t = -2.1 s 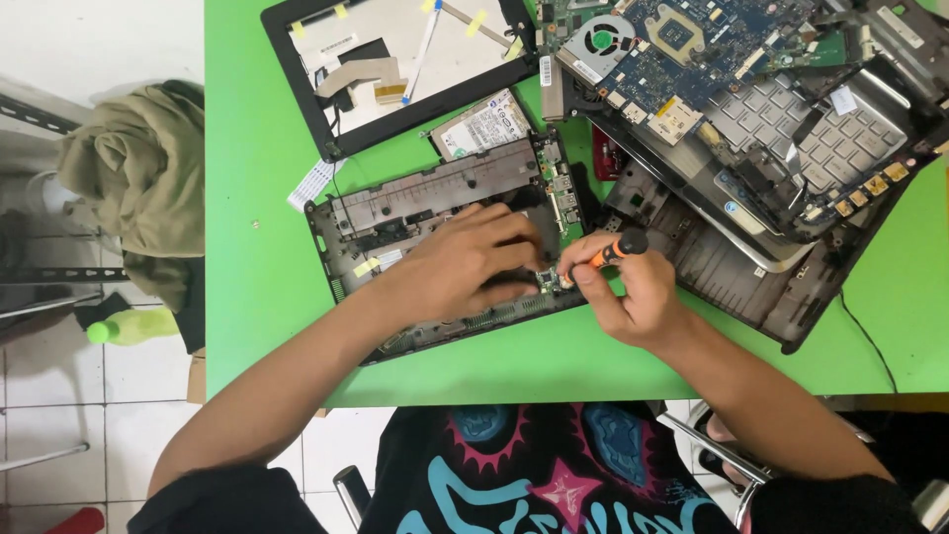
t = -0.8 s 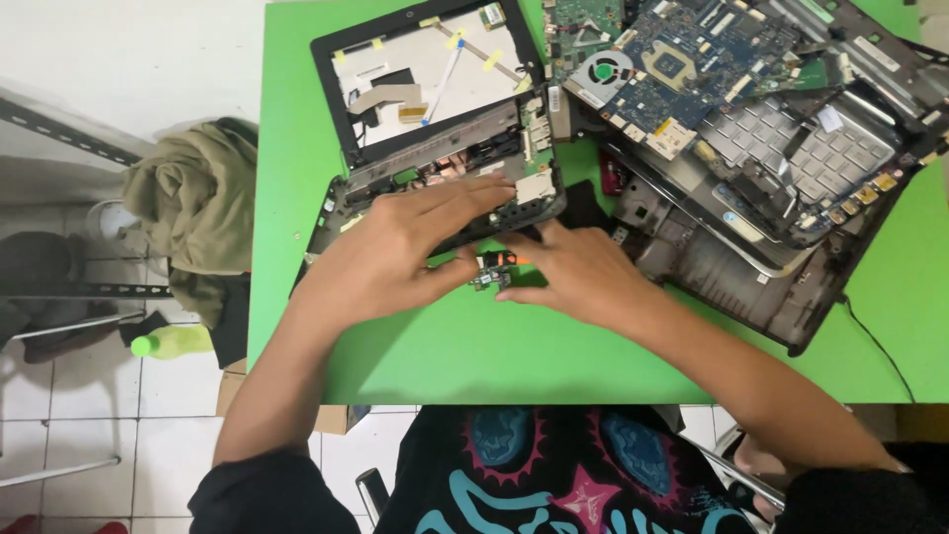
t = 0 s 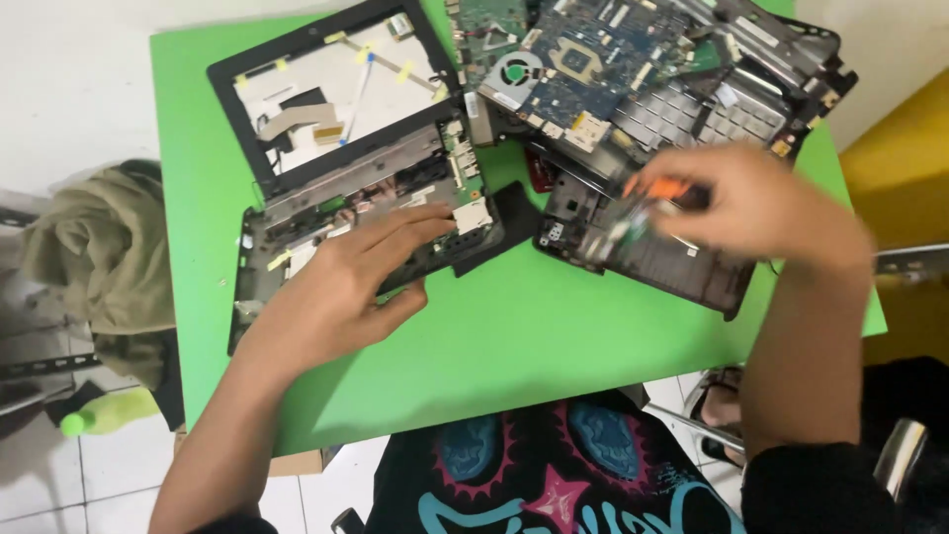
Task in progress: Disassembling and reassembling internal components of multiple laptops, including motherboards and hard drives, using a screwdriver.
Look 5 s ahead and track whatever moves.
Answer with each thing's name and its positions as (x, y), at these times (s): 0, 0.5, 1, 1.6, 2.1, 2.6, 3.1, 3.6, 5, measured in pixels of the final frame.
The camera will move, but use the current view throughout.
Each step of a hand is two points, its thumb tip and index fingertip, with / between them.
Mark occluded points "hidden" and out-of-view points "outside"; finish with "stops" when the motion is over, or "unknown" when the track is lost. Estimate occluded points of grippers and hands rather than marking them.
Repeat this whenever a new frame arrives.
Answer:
orange and black screwdriver: (667, 190) (469, 307) (563, 240) (700, 142) (481, 334) (485, 335) (484, 308) (486, 308) (548, 254)
small black laptop bottom case: (363, 215) (365, 213) (376, 206) (401, 294) stops
silver hard drive in metal bracket: (435, 168) (435, 168) (435, 168) (435, 168) (470, 191) (467, 159) (464, 143) (435, 185) (480, 222)
small green circuit board: (623, 230) (654, 124) stops
left hand: (423, 289)/(450, 230) (415, 269)/(443, 213) (417, 286)/(449, 228) (469, 386)/(503, 335) (456, 203)/(464, 185) (444, 158)/(449, 133) (462, 183)/(466, 117) (404, 169)/(415, 152) (451, 227)/(434, 165)
right hand: (653, 224)/(630, 199) (479, 312)/(467, 299) (431, 309)/(430, 306) (677, 133)/(673, 109) (491, 339)/(471, 313) (492, 341)/(482, 323) (486, 313)/(481, 300) (486, 313)/(479, 298) (507, 231)/(521, 208)

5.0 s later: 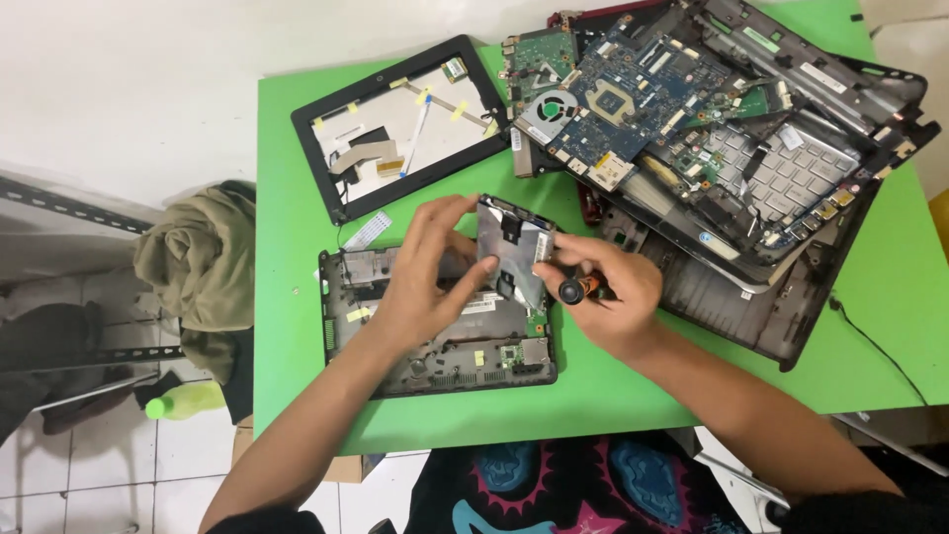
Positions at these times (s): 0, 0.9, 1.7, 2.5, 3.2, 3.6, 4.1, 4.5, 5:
orange and black screwdriver: (581, 286) (566, 277) (616, 247) (609, 269) (587, 269) (589, 270) (579, 267) (580, 246) (574, 254)
silver hard drive in metal bracket: (513, 252) (494, 283) (513, 301) (508, 301) (502, 302) (505, 302) (507, 301) (510, 295) (514, 302)
left hand: (488, 255)/(475, 197) (512, 294)/(528, 267) (513, 310)/(519, 302) (497, 306)/(503, 306) (495, 307)/(505, 307) (496, 306)/(506, 306) (499, 305)/(506, 305) (494, 305)/(501, 301) (499, 309)/(506, 307)
right hand: (542, 262)/(556, 241) (539, 276)/(542, 254) (623, 252)/(605, 239) (601, 278)/(592, 270) (573, 276)/(570, 271) (558, 282)/(568, 272) (555, 273)/(550, 269) (567, 254)/(559, 203) (578, 267)/(615, 207)

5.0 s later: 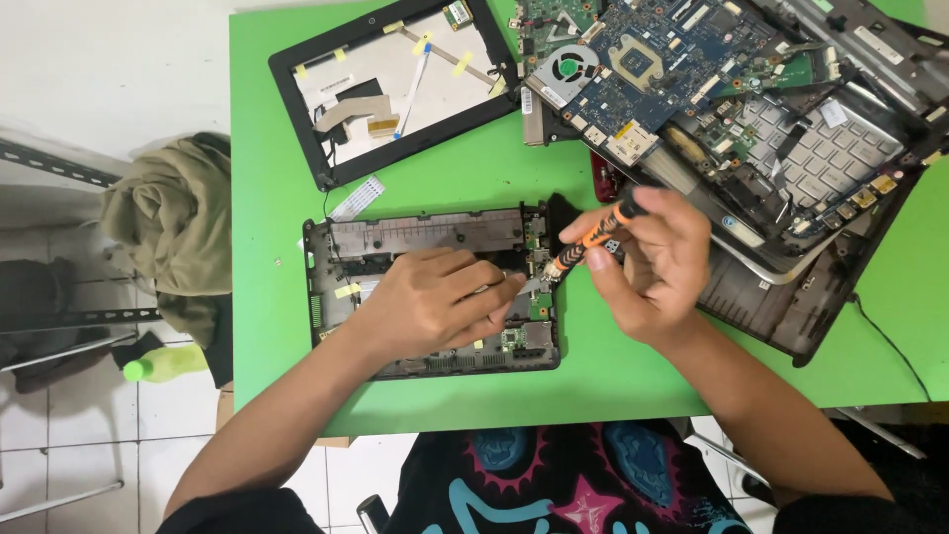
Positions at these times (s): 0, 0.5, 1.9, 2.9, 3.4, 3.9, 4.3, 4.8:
right hand: (595, 252)/(644, 186) (597, 247)/(636, 172) (597, 243)/(643, 199) (604, 246)/(636, 191) (601, 238)/(637, 184) (609, 242)/(655, 198) (599, 239)/(659, 203) (605, 251)/(637, 212)

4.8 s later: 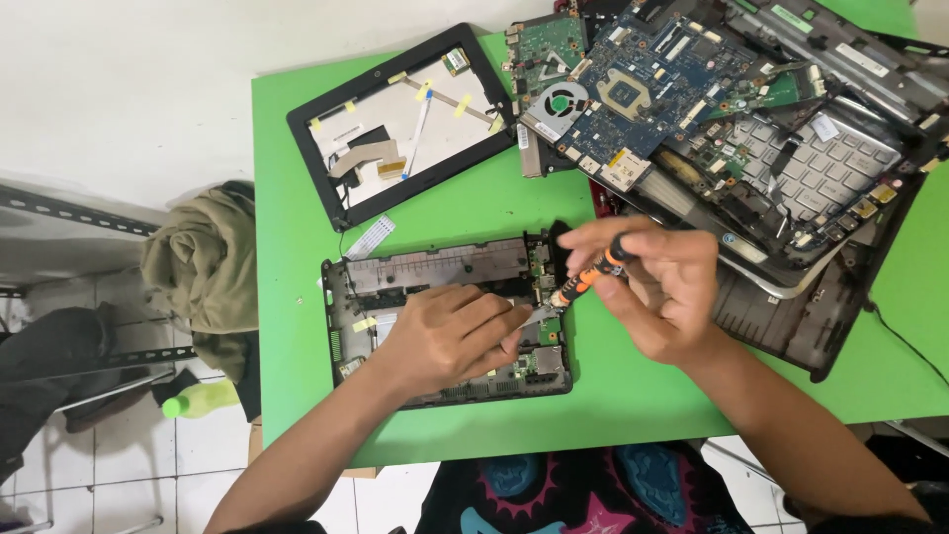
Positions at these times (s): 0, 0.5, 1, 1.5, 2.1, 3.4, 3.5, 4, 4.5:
right hand: (602, 278)/(627, 241) (611, 269)/(638, 226) (611, 265)/(634, 225) (608, 260)/(637, 219) (593, 275)/(647, 236) (586, 285)/(645, 235) (591, 271)/(643, 231) (588, 271)/(637, 223) (591, 271)/(626, 221)

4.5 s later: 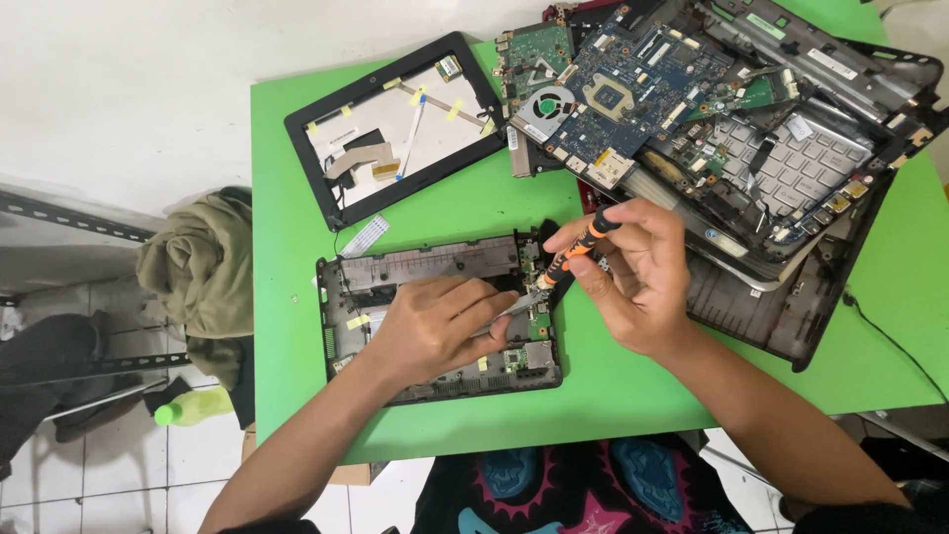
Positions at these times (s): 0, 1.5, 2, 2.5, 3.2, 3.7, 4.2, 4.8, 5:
orange and black screwdriver: (577, 249) (580, 251) (582, 246) (585, 247) (582, 236) (600, 209) (603, 204) (579, 223) (574, 227)
silver hard drive in metal bracket: (512, 307) (511, 305) (513, 304) (511, 308) (513, 306) (499, 305) (483, 290) stops
left hand: (509, 312)/(512, 305) (506, 310)/(510, 305) (505, 310)/(509, 305) (509, 315)/(513, 308) (507, 311)/(511, 306) (502, 307)/(505, 297) (490, 273)/(482, 259) (500, 287)/(497, 286) (493, 282)/(492, 280)
right hand: (577, 262)/(609, 214) (602, 251)/(625, 216) (588, 258)/(621, 203) (589, 251)/(629, 203) (602, 234)/(619, 182) (617, 208)/(651, 155) (613, 205)/(653, 160) (585, 224)/(627, 180) (574, 232)/(614, 187)

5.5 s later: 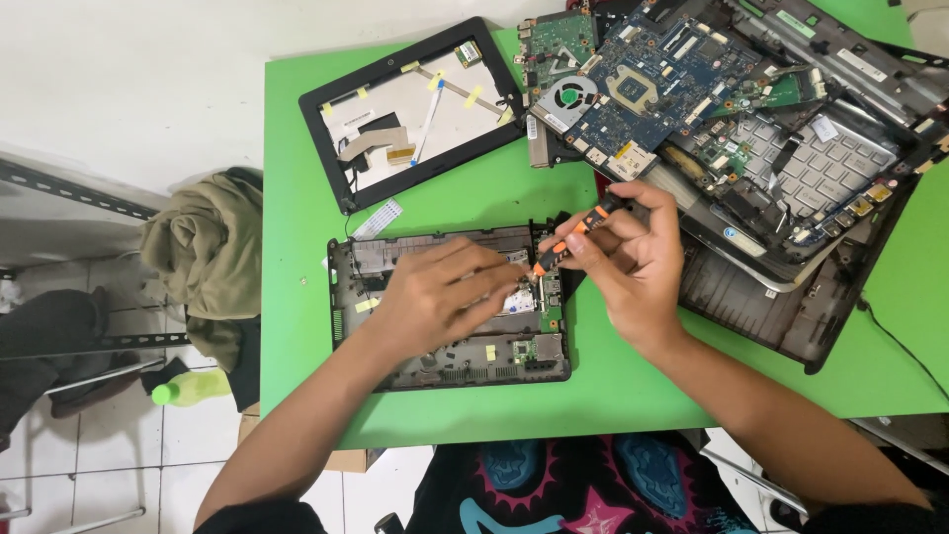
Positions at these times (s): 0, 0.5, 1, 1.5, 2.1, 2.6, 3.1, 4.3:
orange and black screwdriver: (578, 233) (602, 216) (569, 225) (502, 249) (516, 240) (515, 246) (490, 254) (494, 251)
silver hard drive in metal bracket: (501, 291) (488, 285) (491, 301) (463, 299) (466, 300) stops
left hand: (521, 284)/(526, 282) (481, 315)/(453, 255) (478, 313)/(465, 288) (487, 316)/(469, 289) (484, 313)/(464, 293) (486, 315)/(461, 306) stops
right hand: (573, 239)/(611, 193) (606, 216)/(653, 170) (569, 228)/(615, 172) (513, 247)/(547, 210) (518, 239)/(554, 200) (512, 249)/(557, 204) (503, 253)/(521, 215) (523, 246)/(532, 216)

